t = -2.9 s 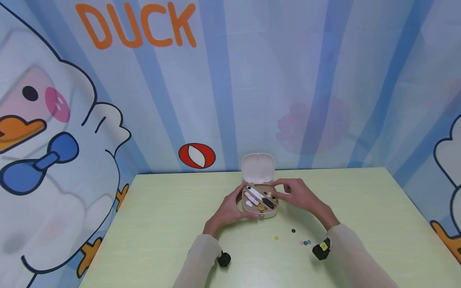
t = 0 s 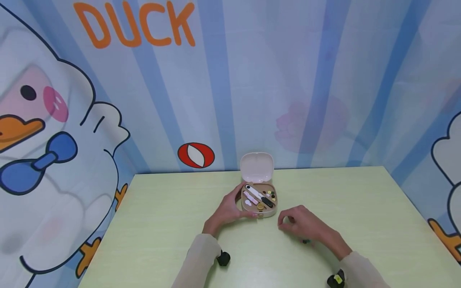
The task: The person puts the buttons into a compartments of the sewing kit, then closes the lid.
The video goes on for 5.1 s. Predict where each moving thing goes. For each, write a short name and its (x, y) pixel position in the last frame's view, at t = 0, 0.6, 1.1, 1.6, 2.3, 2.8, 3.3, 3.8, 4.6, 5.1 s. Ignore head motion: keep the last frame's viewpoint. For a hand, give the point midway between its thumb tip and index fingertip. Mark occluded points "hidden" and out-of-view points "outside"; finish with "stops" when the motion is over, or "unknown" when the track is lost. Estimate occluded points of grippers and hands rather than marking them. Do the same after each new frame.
yellow button: (279, 227) (278, 199) (273, 189) stops
right hand: (274, 220) (273, 196) (269, 187) (268, 185) (267, 185) (275, 189) (292, 210) (303, 226) (299, 233) (297, 234)

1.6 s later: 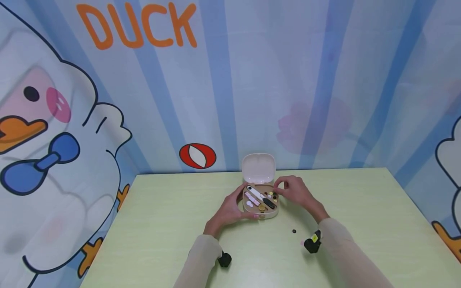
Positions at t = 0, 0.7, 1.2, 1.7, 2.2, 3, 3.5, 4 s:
right hand: (270, 186) (269, 186) (277, 190) (294, 211) (305, 228) (301, 235) stops

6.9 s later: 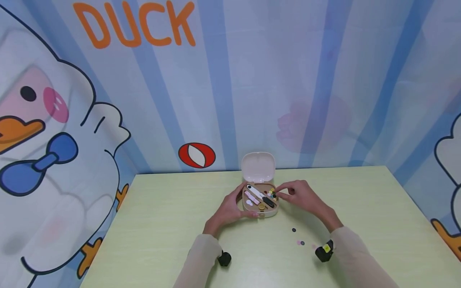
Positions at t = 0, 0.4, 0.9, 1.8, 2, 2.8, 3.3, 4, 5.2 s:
black button: (294, 230) (294, 230) (294, 230) (293, 229) (294, 229) (287, 211) (277, 195) (268, 188) (268, 189)
right hand: (272, 190) (282, 199) (288, 216) (288, 224) (289, 224) (282, 208) (271, 193) (265, 185) (283, 194)

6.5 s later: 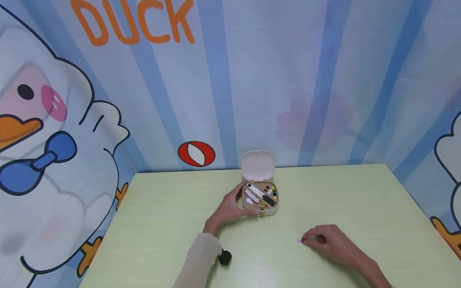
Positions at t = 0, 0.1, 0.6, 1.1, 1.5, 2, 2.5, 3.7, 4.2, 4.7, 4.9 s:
dark blue button: (303, 241) (302, 241) (302, 241) (303, 232) (296, 212) (281, 192) (269, 183) (262, 188) stops
right hand: (296, 235) (296, 235) (295, 236) (296, 226) (290, 207) (276, 189) (265, 183) (263, 182) (278, 192) (293, 218) (299, 229)

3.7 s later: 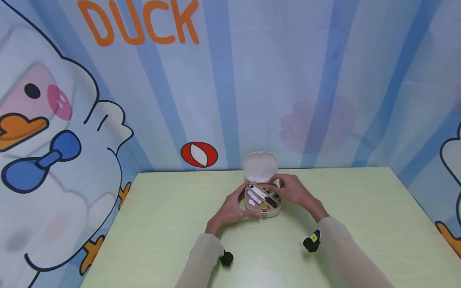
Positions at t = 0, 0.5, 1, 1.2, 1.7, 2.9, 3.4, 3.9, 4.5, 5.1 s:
pink button: (316, 248) (316, 248) (316, 248) (316, 248) (316, 248) (312, 237) (295, 212) (280, 193) (274, 185) (273, 185)
right hand: (265, 183) (281, 194) (296, 220) (302, 232) (307, 242) (303, 230) (289, 207) (275, 190) (270, 182) (268, 183)

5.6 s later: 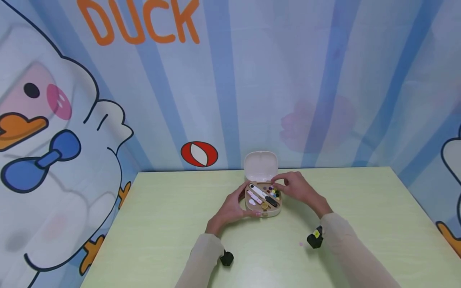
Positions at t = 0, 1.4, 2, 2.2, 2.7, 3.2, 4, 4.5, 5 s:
pink button: (301, 244) (301, 244) (300, 246) (301, 248) (299, 241) (291, 224) (274, 191) (269, 185) (268, 186)
right hand: (268, 181) (293, 236) (294, 241) (294, 241) (292, 234) (285, 219) (269, 188) (266, 182) (265, 182)

